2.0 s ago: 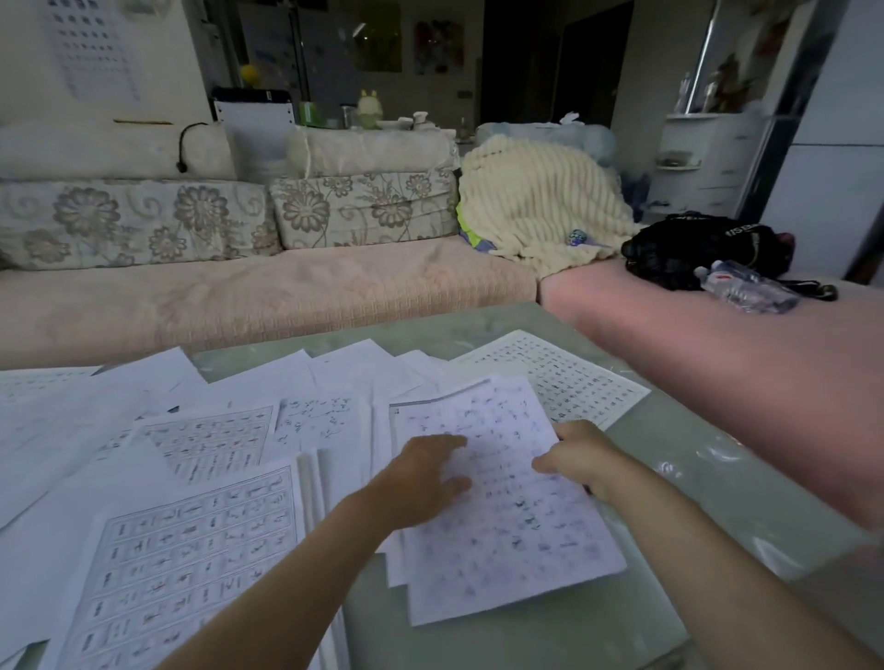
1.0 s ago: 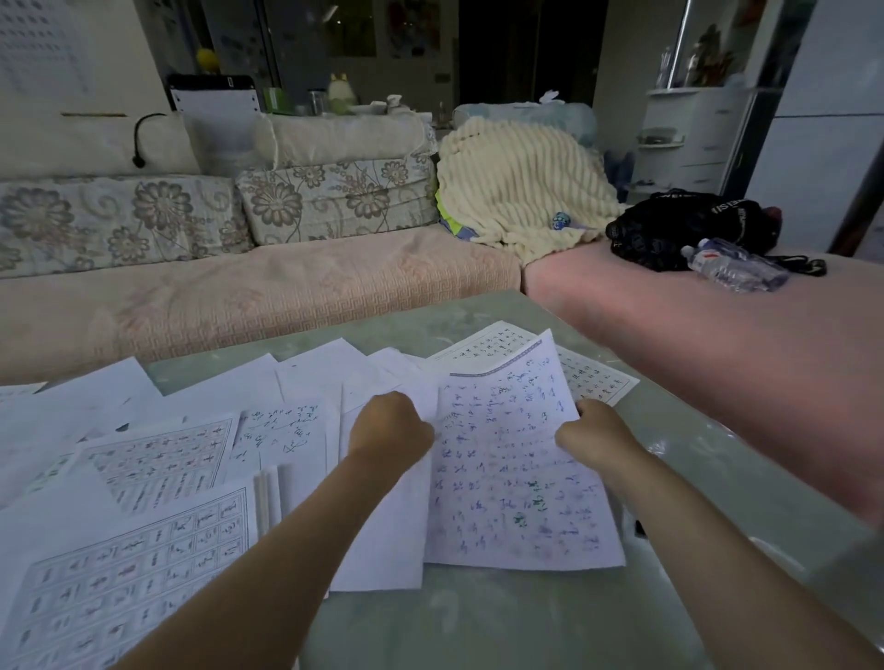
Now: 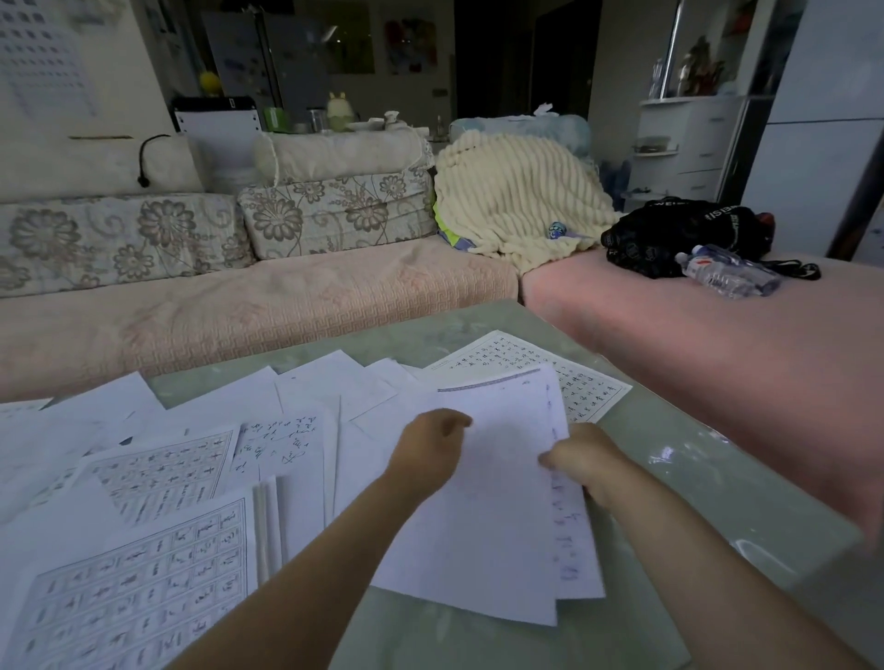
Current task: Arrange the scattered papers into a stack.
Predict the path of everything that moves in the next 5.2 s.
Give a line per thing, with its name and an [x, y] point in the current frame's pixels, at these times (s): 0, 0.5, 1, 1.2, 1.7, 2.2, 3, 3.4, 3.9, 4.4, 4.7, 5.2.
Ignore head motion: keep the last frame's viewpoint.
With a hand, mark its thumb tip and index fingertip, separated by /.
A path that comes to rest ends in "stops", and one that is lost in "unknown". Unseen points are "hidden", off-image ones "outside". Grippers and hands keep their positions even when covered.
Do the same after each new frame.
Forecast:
bundle of white papers: [511, 495] [557, 477] [546, 483] [539, 489] [508, 533] [516, 484] [496, 459] [479, 388] [441, 411] [444, 388] [440, 388] [304, 524]
creased white sheet: hidden [393, 425] [406, 428] [417, 411] [509, 483] hidden hidden hidden hidden hidden hidden hidden
left hand: [457, 425]/[470, 421] [452, 456]/[408, 405] [417, 429]/[404, 441] [430, 402]/[422, 422] [512, 508]/[512, 468] [407, 414]/[389, 406] [437, 395]/[438, 380] [415, 337]/[405, 311] [381, 347]/[350, 311] [384, 385]/[360, 356] [371, 403]/[360, 370] [198, 488]/[204, 460]
right hand: [545, 465]/[541, 453] [587, 453]/[598, 441] [577, 453]/[582, 437] [570, 456]/[574, 440] [542, 463]/[548, 456] [550, 426]/[552, 416] [527, 407]/[546, 390] [537, 362]/[536, 338] [511, 373]/[516, 335] [518, 394]/[503, 357] [518, 407]/[502, 369] [378, 481]/[375, 453]

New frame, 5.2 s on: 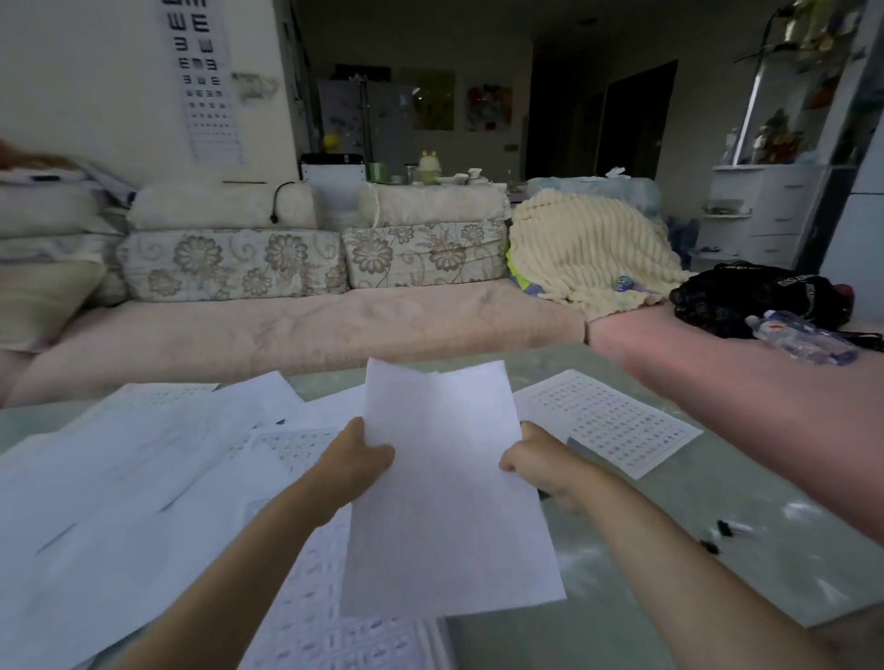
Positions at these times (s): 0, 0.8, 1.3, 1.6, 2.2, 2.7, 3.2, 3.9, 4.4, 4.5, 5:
bundle of white papers: [447, 490] [324, 618] [316, 536] stops
cream calligraphy practice sheet: [610, 419] [610, 419] [610, 419] [610, 419] [658, 426] [489, 449] [471, 449] [523, 461] [581, 459] [587, 459] [572, 492]
left hand: [386, 449]/[383, 433] [257, 569]/[224, 555] [464, 478]/[449, 446] [553, 495]/[519, 446] [541, 458]/[523, 448] [443, 439]/[452, 433] [534, 488]/[497, 443] [477, 451]/[473, 426] [502, 498]/[459, 442] [511, 502]/[462, 443] [492, 458]/[481, 438]
right hand: [506, 465]/[498, 447] [404, 555]/[404, 559] [544, 468]/[539, 447] [604, 464]/[622, 436] [638, 425]/[635, 432] [500, 464]/[503, 455] [534, 437]/[549, 435] [558, 456]/[560, 449] [624, 476]/[629, 465] [635, 474]/[635, 463] [613, 494]/[612, 471]

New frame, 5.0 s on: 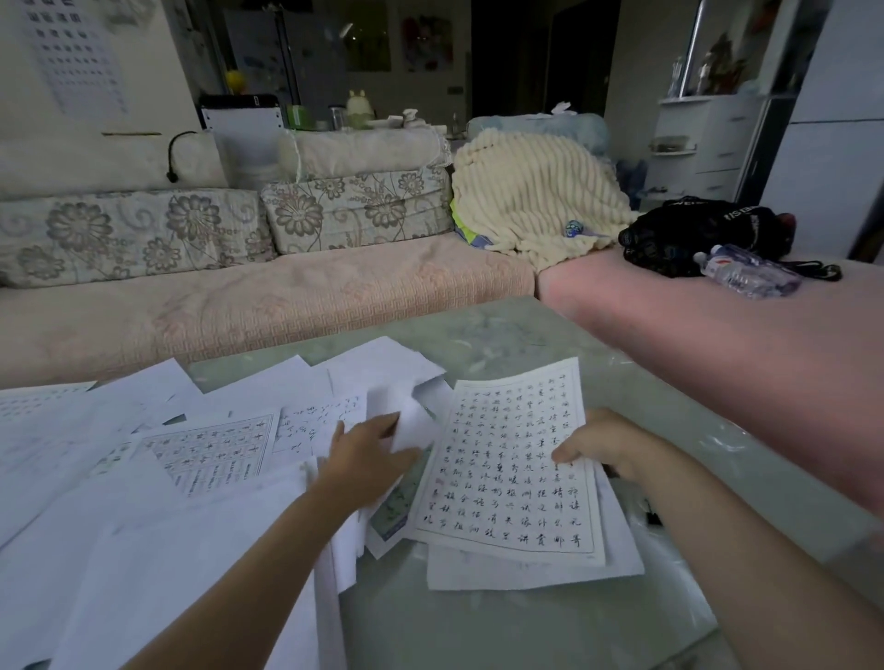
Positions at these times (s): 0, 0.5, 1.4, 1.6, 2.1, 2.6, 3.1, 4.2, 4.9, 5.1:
loose bunch of white sheets: [387, 456] [422, 455] [496, 494] [501, 499] [482, 503] [487, 538] [488, 496] [473, 372] [450, 385] [372, 470]
plain white sheet: [380, 366] [380, 366] [475, 325] [479, 337] [410, 364] [484, 445] [498, 471] hidden hidden hidden
left hand: [415, 442]/[404, 419] [487, 497]/[466, 446] [419, 388]/[393, 419] [402, 400]/[399, 411] [361, 440]/[364, 426] [419, 476]/[390, 470] [488, 482]/[488, 467] [412, 335]/[391, 313] [376, 354]/[373, 328] [279, 417]/[293, 405]
right hand: [557, 466]/[555, 440] [505, 434]/[506, 432] [562, 463]/[558, 445] [560, 458]/[559, 443] [534, 439]/[536, 437] [536, 438]/[540, 442] [529, 451]/[543, 436] [538, 370]/[536, 337] [524, 372]/[516, 346] [445, 421]/[438, 407]

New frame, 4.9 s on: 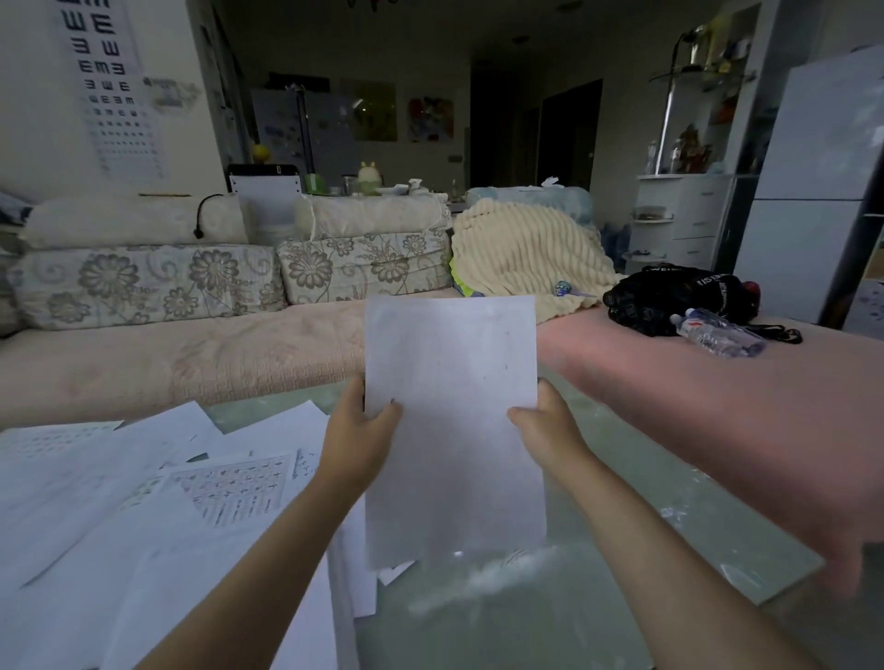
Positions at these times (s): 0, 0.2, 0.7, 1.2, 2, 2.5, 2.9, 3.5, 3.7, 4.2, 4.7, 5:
bundle of white papers: [193, 601] [193, 601] [193, 601] outside [213, 449] [201, 496] [205, 488] [202, 492] [199, 496] [209, 481] [224, 478] [265, 482]
loose bunch of white sheets: [453, 428] [386, 500] outside hidden hidden hidden hidden hidden hidden hidden hidden hidden
left hand: [394, 401]/[392, 380] [312, 452]/[322, 443] [118, 639]/[97, 634] [141, 665]/outside [90, 481]/[72, 451] [7, 385]/[6, 380] [42, 355]/[17, 342] [273, 386]/[275, 335] [268, 392]/[287, 322] [82, 442]/[94, 409] [125, 508]/[122, 474] [176, 495]/[162, 477]
right hand: [514, 419]/[508, 397] [448, 459]/[442, 447] [302, 585]/[318, 567] [306, 593]/[334, 569] [279, 445]/[279, 393] [256, 468]/[264, 423] [254, 458]/[266, 413] [270, 454]/[266, 412] [270, 455]/[262, 423] [281, 447]/[267, 416] [277, 482]/[280, 440] [321, 474]/[324, 444]

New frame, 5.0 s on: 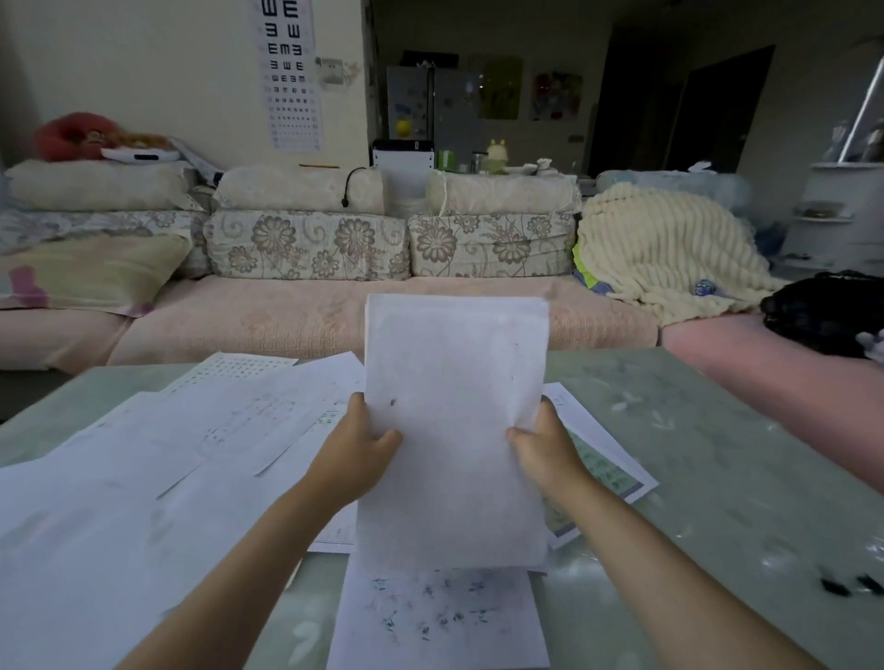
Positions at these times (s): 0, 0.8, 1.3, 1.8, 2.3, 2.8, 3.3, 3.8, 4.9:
bundle of white papers: [453, 431] [669, 490] [669, 477] stops
green calligraphy sheet with papers beneath: [597, 467] [597, 467] [597, 467] [597, 467] [597, 467] [532, 403] [539, 343] [422, 416] [399, 470]
thin white sheet: hidden [274, 491] [274, 491] [274, 491] [274, 491] [274, 491] [274, 491] [274, 491] [319, 501]
left hand: [393, 427]/[381, 409] [628, 455]/[616, 459] [549, 438]/[538, 413] [535, 423]/[511, 381] [512, 399]/[499, 390] [474, 357]/[461, 371] [466, 409]/[446, 366] [332, 495]/[329, 456] [298, 456]/[282, 467]
right hand: [508, 434]/[507, 407] [722, 482]/[723, 473] [605, 435]/[598, 415] [526, 409]/[549, 397] [530, 399]/[554, 356] [505, 398]/[513, 392] [558, 328]/[551, 321] [469, 385]/[475, 397] [453, 454]/[454, 445]

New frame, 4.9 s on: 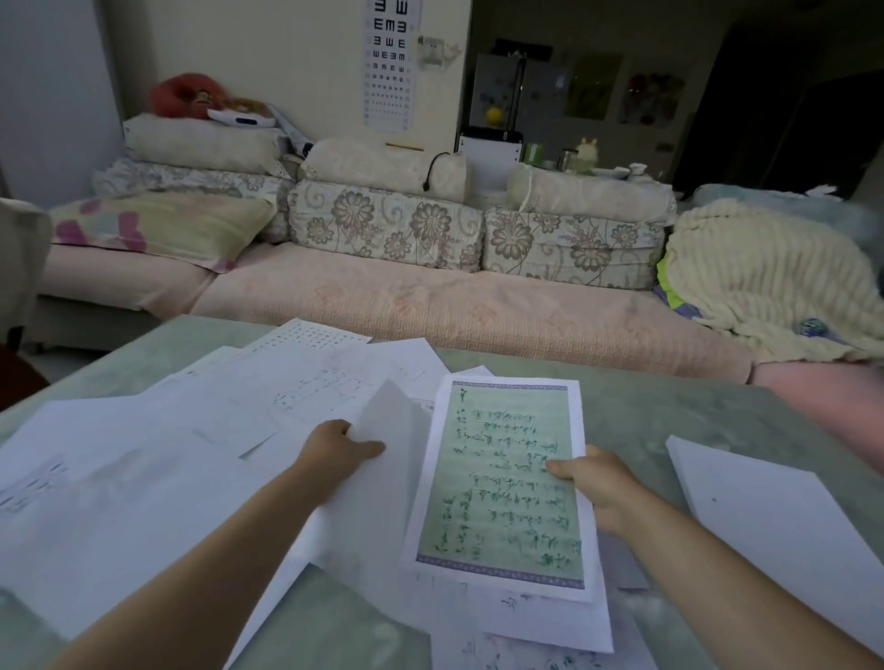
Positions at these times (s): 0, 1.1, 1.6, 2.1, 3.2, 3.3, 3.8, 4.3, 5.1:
green calligraphy sheet with papers beneath: [503, 481] [492, 484] [488, 474] [515, 505] [499, 497] [507, 488] [612, 533] [594, 485] [554, 495]
cream handwritten sheet: hidden [392, 428] [392, 428] [411, 458] hidden hidden hidden hidden hidden
left hand: [384, 442]/[364, 449] [419, 452]/[404, 445] [427, 455]/[437, 433] [377, 461]/[359, 446] [439, 475]/[444, 457] [447, 464]/[456, 447] [477, 522]/[467, 463] [477, 510]/[457, 451] [505, 501]/[459, 432]
right hand: [545, 470]/[546, 460] [546, 477]/[547, 477] [523, 456]/[530, 455] [562, 485]/[569, 467] [549, 485]/[547, 470] [544, 479]/[555, 463] [657, 538]/[660, 526] [637, 485]/[632, 473] [588, 482]/[595, 472]

